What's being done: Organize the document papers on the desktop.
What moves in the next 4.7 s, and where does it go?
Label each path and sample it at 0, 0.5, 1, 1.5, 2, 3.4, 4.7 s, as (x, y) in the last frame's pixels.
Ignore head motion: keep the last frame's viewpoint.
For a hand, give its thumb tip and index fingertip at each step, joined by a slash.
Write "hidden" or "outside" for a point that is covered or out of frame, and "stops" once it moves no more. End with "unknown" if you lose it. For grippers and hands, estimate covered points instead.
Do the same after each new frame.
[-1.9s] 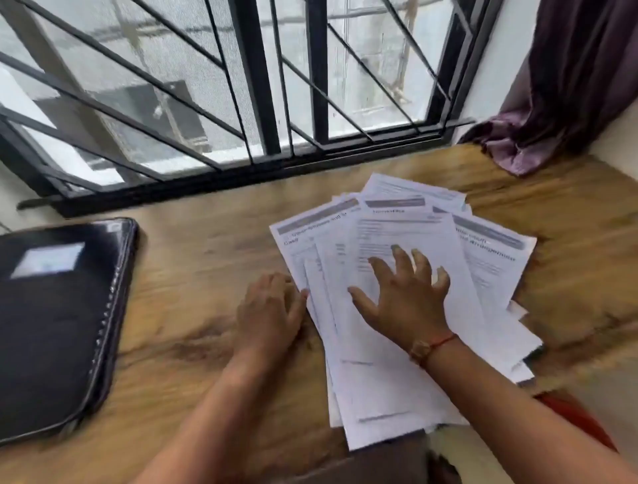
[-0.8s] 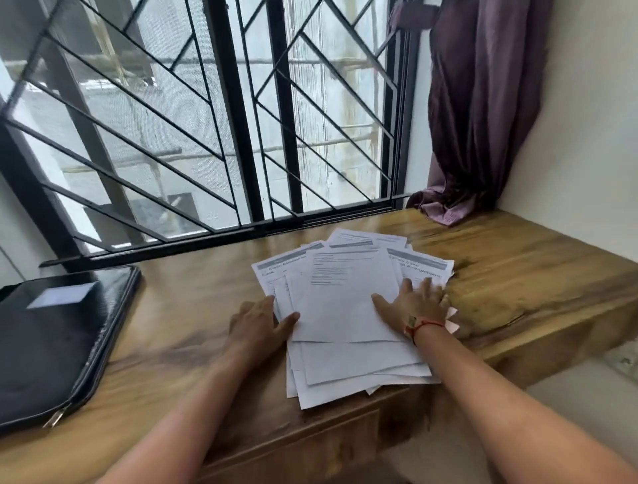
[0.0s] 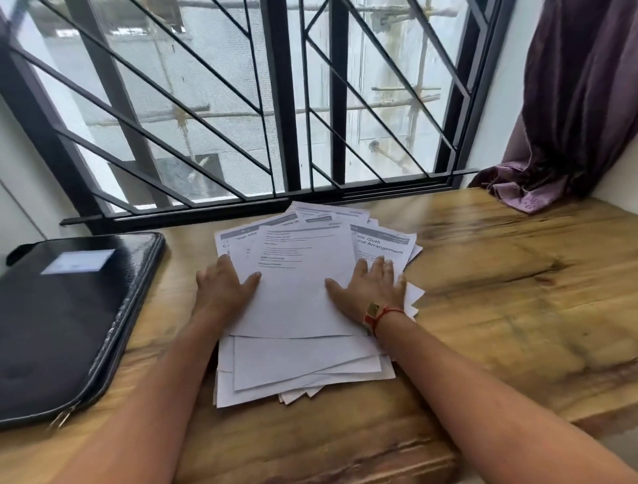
white sheet with short text: (297, 279) (288, 278) (287, 283) (280, 276) (284, 282) (288, 300) (268, 310)
sheet titled Table Cloth Arrangement: (384, 251) (363, 238) (362, 231) stops
left hand: (256, 272)/(229, 265) (245, 270)/(220, 258) (244, 269)/(228, 241) (226, 260)/(223, 255) (237, 271)/(230, 268) (236, 261)/(234, 272) (229, 274)/(213, 262)
right hand: (330, 278)/(366, 257) (321, 260)/(349, 252) (326, 253)/(336, 234) (330, 254)/(325, 255) (339, 262)/(341, 249) (324, 255)/(334, 248) (341, 253)/(333, 234)

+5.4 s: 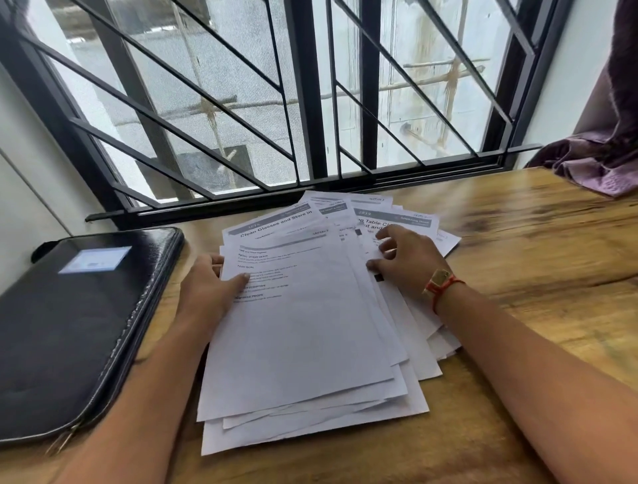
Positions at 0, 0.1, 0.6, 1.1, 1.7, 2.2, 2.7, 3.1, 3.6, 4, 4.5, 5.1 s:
pile of printed papers: (329, 319) (329, 320) (329, 319) (334, 317) (344, 352) stops
white sheet with short text: (294, 319) (296, 320) (299, 319) (309, 312) (310, 315) (310, 315) (310, 315) (310, 315) (310, 315) (310, 315) (310, 315) (343, 343)
sheets fronted by page with two dark bands: (384, 294) (386, 295) (391, 294) (402, 282) (398, 277) (403, 260) (393, 248) (337, 213) (334, 225) (289, 262) (269, 271) (273, 279)
left hand: (250, 274)/(229, 260) (251, 275)/(230, 259) (252, 276)/(231, 261) (271, 269)/(244, 243) (302, 291)/(293, 264) (303, 292)/(298, 267) (305, 291)/(302, 272) (302, 290)/(302, 276) (269, 235)/(265, 223) (238, 243)/(244, 232) (218, 261)/(223, 257) (224, 262)/(227, 262)
right hand: (368, 265)/(376, 238) (367, 262)/(377, 238) (378, 248)/(379, 248) (392, 224)/(393, 217) (379, 242)/(382, 232) (395, 213)/(418, 201) (401, 229)/(402, 223) (428, 191)/(418, 168) (400, 179)/(410, 157) (365, 211)/(362, 239) (359, 271)/(375, 280) (349, 278)/(376, 266)

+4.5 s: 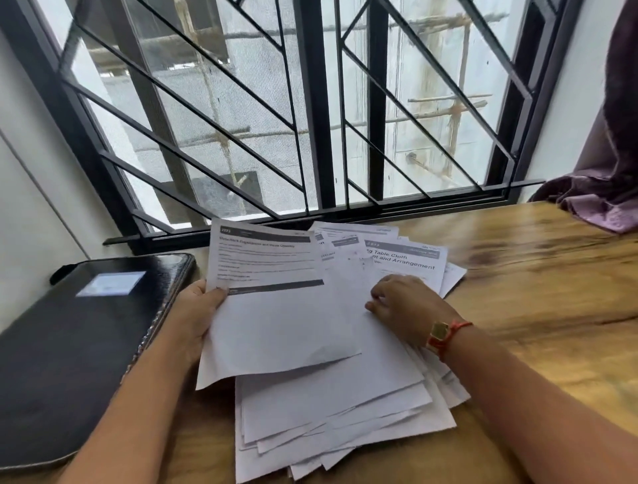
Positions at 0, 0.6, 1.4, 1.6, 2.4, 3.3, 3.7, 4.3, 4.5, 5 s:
white sheet with short text: (329, 389) (350, 378) (306, 397) stops
sheets fronted by page with two dark bands: (277, 299) (281, 308) (298, 310) (300, 311) (298, 304) (269, 268) (304, 301) (313, 299) (316, 299) (260, 261)
white sheet with faint text: hidden hidden (388, 309) (390, 303) (397, 175) (397, 277) (403, 293) hidden hidden hidden
left hand: (229, 289)/(233, 284) (234, 290)/(237, 289) (251, 288)/(257, 286) (254, 290)/(259, 288) (252, 284)/(255, 280) (229, 270)/(237, 262) (256, 280)/(261, 275) (265, 279)/(263, 268) (266, 278)/(265, 266) (233, 270)/(237, 262)
right hand: (366, 303)/(382, 312) (356, 309)/(383, 297) (382, 286)/(397, 269) (388, 276)/(397, 277) (478, 180)/(486, 176) (440, 227)/(437, 228) (399, 239)/(392, 240) (375, 242)/(354, 235) (365, 257)/(351, 243) (372, 269)/(369, 266)

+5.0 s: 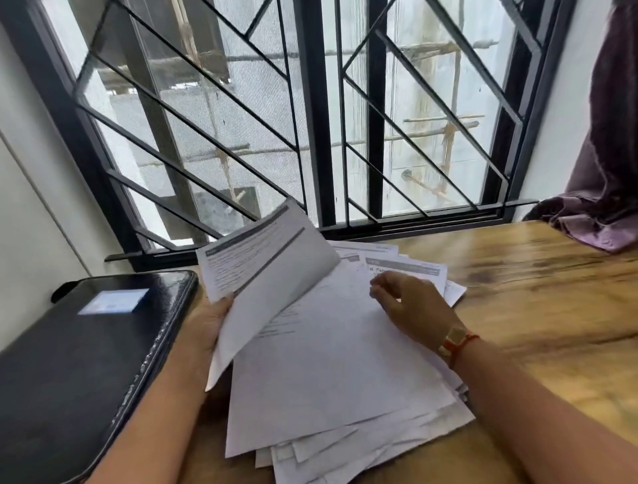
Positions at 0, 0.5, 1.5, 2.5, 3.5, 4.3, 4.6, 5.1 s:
sheets fronted by page with two dark bands: (264, 279) (252, 280) (266, 288) (300, 321) (303, 320) (296, 303) (293, 289) (308, 304)
white sheet with faint text: hidden hidden hidden (387, 319) (392, 289) (448, 174) (398, 223) (380, 263)
left hand: (237, 289)/(241, 281) (235, 299)/(250, 293) (233, 294)/(238, 289) (256, 302)/(259, 301) (257, 303)/(259, 296) (252, 291)/(251, 281) (248, 282)/(250, 271) (263, 287)/(264, 274)
right hand: (374, 288)/(371, 285) (354, 336)/(358, 324) (365, 309)/(363, 297) (376, 306)/(379, 285) (430, 254)/(428, 250) (471, 229)/(494, 183) (425, 244)/(448, 194) (371, 283)/(373, 234)

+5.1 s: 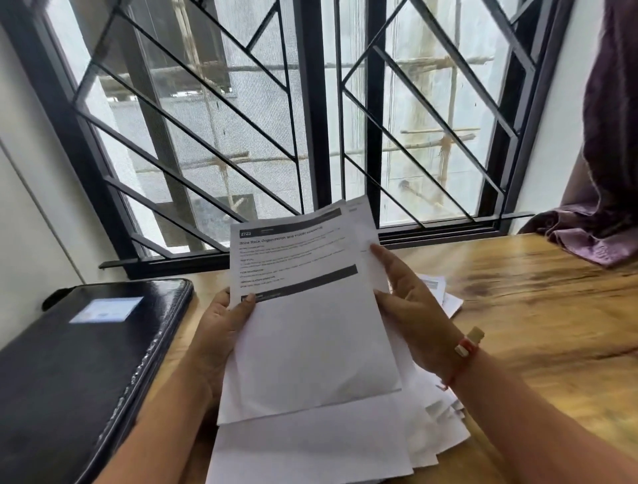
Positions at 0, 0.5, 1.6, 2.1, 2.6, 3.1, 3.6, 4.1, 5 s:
sheets fronted by page with two dark bands: (304, 314) (316, 323) (290, 316) (298, 319) (302, 324) (300, 323) (267, 286) (301, 317) (324, 321)
sheet titled Table Cloth Arrangement: hidden hidden (401, 302) (402, 297) (395, 286) (408, 212) (426, 235) (389, 302) hidden
left hand: (258, 297)/(260, 284) (270, 301)/(273, 287) (252, 310)/(257, 303) (257, 311)/(260, 302) (259, 310)/(258, 301) (259, 308)/(254, 300) (233, 293)/(237, 281) (261, 305)/(267, 296) (279, 320)/(286, 295)
right hand: (367, 295)/(370, 245) (362, 302)/(350, 265) (399, 310)/(427, 295) (408, 290)/(421, 286) (425, 273)/(421, 283) (467, 237)/(463, 215) (460, 255)/(455, 246) (383, 285)/(368, 289) (359, 308)/(351, 291)

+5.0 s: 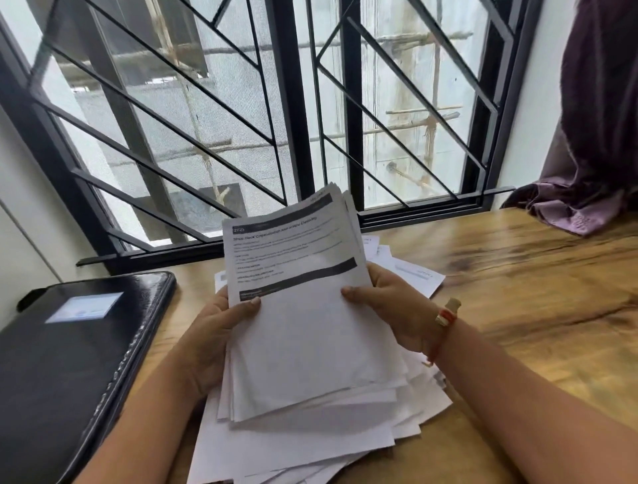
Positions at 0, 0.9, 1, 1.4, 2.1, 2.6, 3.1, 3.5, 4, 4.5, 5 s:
sheets fronted by page with two dark bands: (307, 304) (295, 314) (296, 316) (298, 314) (287, 293) (287, 287) (294, 303) (295, 302) (304, 304) (301, 290) (314, 218)
white sheet with faint text: hidden (374, 277) (374, 280) (383, 262) (430, 133) (381, 236) (384, 291) (370, 270) hidden hidden hidden
left hand: (261, 306)/(268, 281) (257, 308)/(256, 288) (257, 307)/(255, 287) (260, 306)/(257, 286) (250, 295)/(249, 274) (240, 290)/(245, 268) (250, 299)/(258, 281) (248, 294)/(254, 278) (257, 297)/(263, 288) (248, 285)/(259, 269) (255, 287)/(263, 268)
right hand: (341, 289)/(333, 273) (383, 283)/(391, 268) (385, 281)/(388, 271) (419, 236)/(422, 231) (435, 219)/(454, 174) (402, 243)/(412, 191) (394, 281)/(378, 250) (372, 269)/(363, 236) (353, 265)/(348, 230) (349, 274)/(340, 264) (371, 243)/(369, 229)

